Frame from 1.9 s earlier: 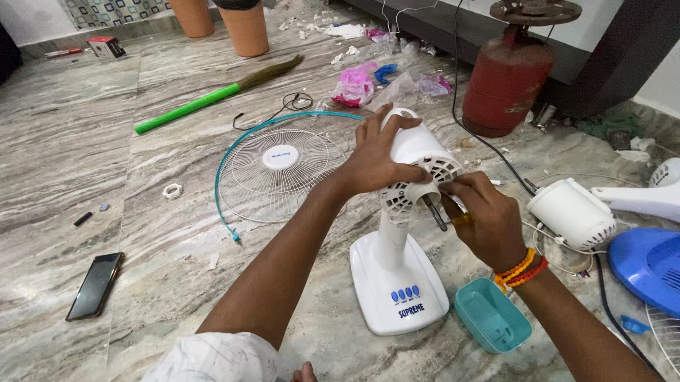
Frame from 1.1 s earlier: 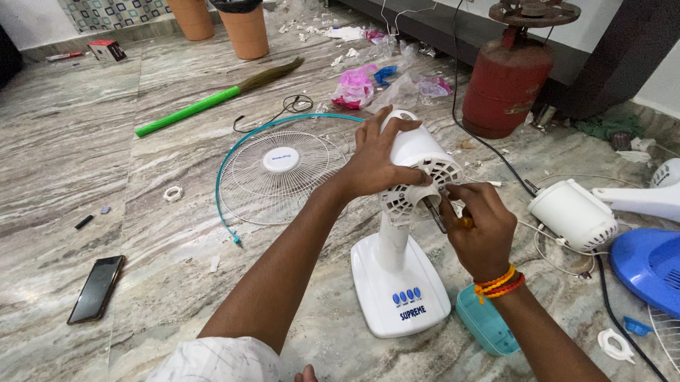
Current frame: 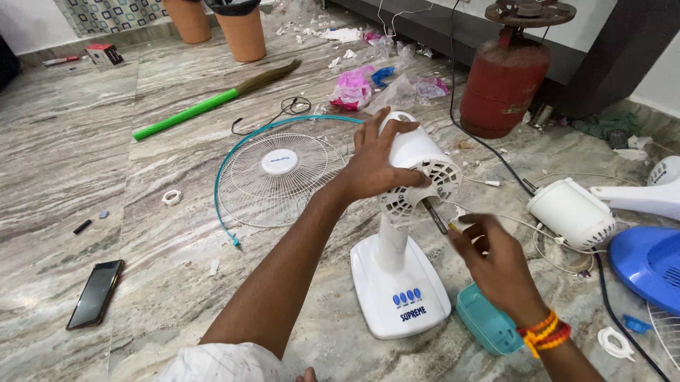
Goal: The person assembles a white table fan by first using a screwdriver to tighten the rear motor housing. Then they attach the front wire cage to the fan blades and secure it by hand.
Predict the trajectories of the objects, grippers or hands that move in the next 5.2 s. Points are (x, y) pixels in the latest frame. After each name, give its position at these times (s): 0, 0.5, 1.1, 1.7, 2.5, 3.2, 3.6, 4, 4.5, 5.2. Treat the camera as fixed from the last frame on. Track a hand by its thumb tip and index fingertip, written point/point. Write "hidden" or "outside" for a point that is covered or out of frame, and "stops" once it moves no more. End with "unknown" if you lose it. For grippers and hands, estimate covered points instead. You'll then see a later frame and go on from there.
white table fan: (397, 226) (398, 226) (396, 226) (397, 226) (398, 226) (398, 226) (399, 226) (399, 225) (408, 222) (415, 213)
yellow-handled screwdriver: (457, 230) (469, 217) (459, 210) (467, 213) (473, 216) (476, 208) (463, 216) (472, 221) (498, 303) hidden
left hand: (423, 186)/(413, 122) (421, 186)/(411, 124) (419, 187)/(410, 124) (423, 186)/(412, 123) (421, 187)/(412, 123) (421, 188)/(413, 124) (423, 189)/(414, 124) (423, 185)/(412, 122) (423, 186)/(411, 120) (422, 184)/(409, 138)
right hand: (451, 234)/(458, 223) (463, 217)/(463, 207) (455, 212)/(453, 202) (464, 212)/(464, 206) (458, 206)/(457, 203) (458, 205)/(464, 205) (443, 204)/(451, 186) (455, 204)/(461, 199) (493, 310)/(495, 303) (516, 334)/(516, 335)

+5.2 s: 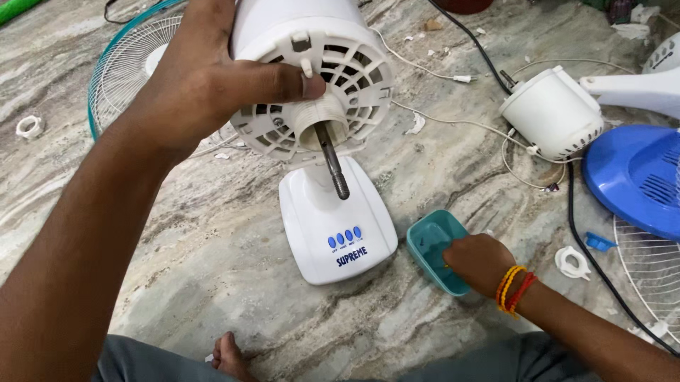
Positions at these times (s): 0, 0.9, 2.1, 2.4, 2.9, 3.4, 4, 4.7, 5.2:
white table fan: (317, 154) (315, 154) (303, 164) stops
yellow-handled screwdriver: hidden (482, 221) (406, 122) (412, 128) (415, 128) (426, 147) (410, 162) (404, 152) (401, 159)
left hand: (318, 98)/outside (324, 88)/outside (336, 104)/outside (334, 105)/outside (332, 106)/outside (338, 106)/outside (336, 103)/outside stops
right hand: (466, 267)/(467, 267) (470, 232)/(470, 227) (365, 120)/(367, 99) (373, 116)/(381, 96) (368, 113)/(383, 97) (410, 120)/(407, 105) (403, 179)/(406, 142) (404, 168)/(401, 144) (392, 173)/(405, 150)

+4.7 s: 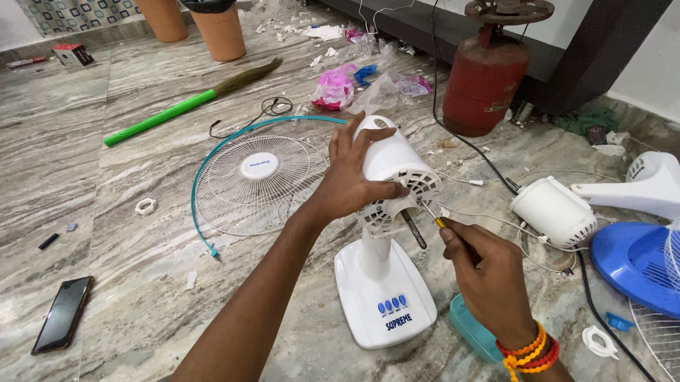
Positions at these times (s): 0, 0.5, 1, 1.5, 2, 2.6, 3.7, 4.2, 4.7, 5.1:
white table fan: (378, 236) (377, 236) (375, 236) (375, 238) (374, 238) (375, 237) (374, 236) (373, 237) (375, 230) (375, 219)
yellow-handled screwdriver: (444, 226) (444, 228) (440, 232) (436, 228) (439, 227) (438, 226) (445, 236) stops
right hand: (445, 235)/(441, 222) (440, 235)/(446, 224) (433, 236)/(445, 235) (442, 241)/(442, 240) (447, 241)/(448, 236) (446, 242)/(450, 244) (437, 242)/(456, 233) (443, 239)/(461, 231) (439, 241)/(459, 234) (458, 248)/(461, 251)

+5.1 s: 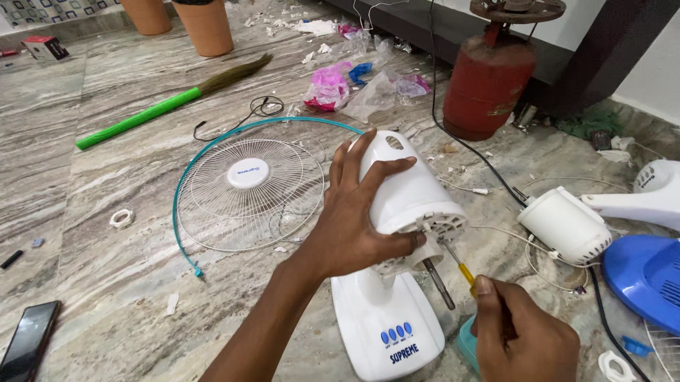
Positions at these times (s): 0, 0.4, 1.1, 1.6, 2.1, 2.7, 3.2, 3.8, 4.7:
yellow-handled screwdriver: (466, 274) (468, 276) (472, 286) (475, 280) (475, 280) (473, 279) (469, 269) (462, 266) (538, 320)
left hand: (417, 247)/(410, 163) (416, 249)/(408, 165) (417, 249)/(407, 168) (420, 248)/(408, 166) (420, 246)/(406, 167) (418, 240)/(404, 163) (417, 238)/(404, 163) (417, 241)/(402, 165) (416, 236)/(394, 163)
right hand: (481, 290)/(483, 291) (481, 291)/(486, 289) (464, 290)/(485, 282) (469, 289)/(485, 278) (472, 286)/(487, 278) (472, 286)/(476, 284) (475, 280)/(477, 282) (473, 272)/(468, 294) (535, 330)/(537, 338)

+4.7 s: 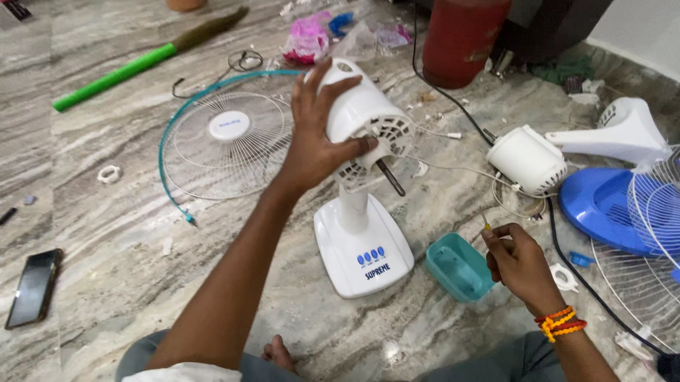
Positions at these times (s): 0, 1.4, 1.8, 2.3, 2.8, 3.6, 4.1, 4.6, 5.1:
yellow-handled screwdriver: (489, 228) (487, 250) (482, 252) (478, 254) (475, 256) (456, 267) (413, 252) (430, 194) (421, 210)
teal plastic container: (460, 267) (460, 267) (460, 267) (442, 249) (439, 256) (463, 256) stops
left hand: (375, 147)/(355, 82) (419, 273)/(414, 274) (431, 261)/(430, 253) (433, 268)/(437, 265) (435, 275)/(438, 271) (427, 254)/(428, 255) (399, 253)/(404, 255) (363, 212)/(369, 213) (369, 175)/(311, 127)
right hand: (485, 236)/(487, 244) (477, 248)/(484, 250) (474, 252)/(482, 251) (472, 254)/(478, 252) (466, 255)/(476, 259) (440, 263)/(442, 252) (411, 259)/(411, 249) (406, 201)/(405, 202) (400, 218)/(399, 212)

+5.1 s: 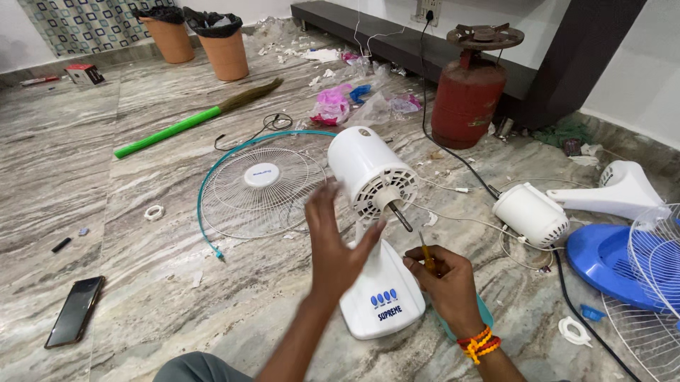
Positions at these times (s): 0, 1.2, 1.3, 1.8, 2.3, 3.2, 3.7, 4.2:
yellow-handled screwdriver: (427, 258) (406, 191) (402, 185) (386, 182) (391, 172) (393, 198) stops
left hand: (383, 224)/(338, 186) (368, 157)/(365, 124) stops
right hand: (409, 264)/(408, 259) (384, 193)/(385, 192) (381, 187)/(381, 189) (368, 178)/(375, 173) (369, 180)/(376, 177) (386, 199)/(388, 188) stops

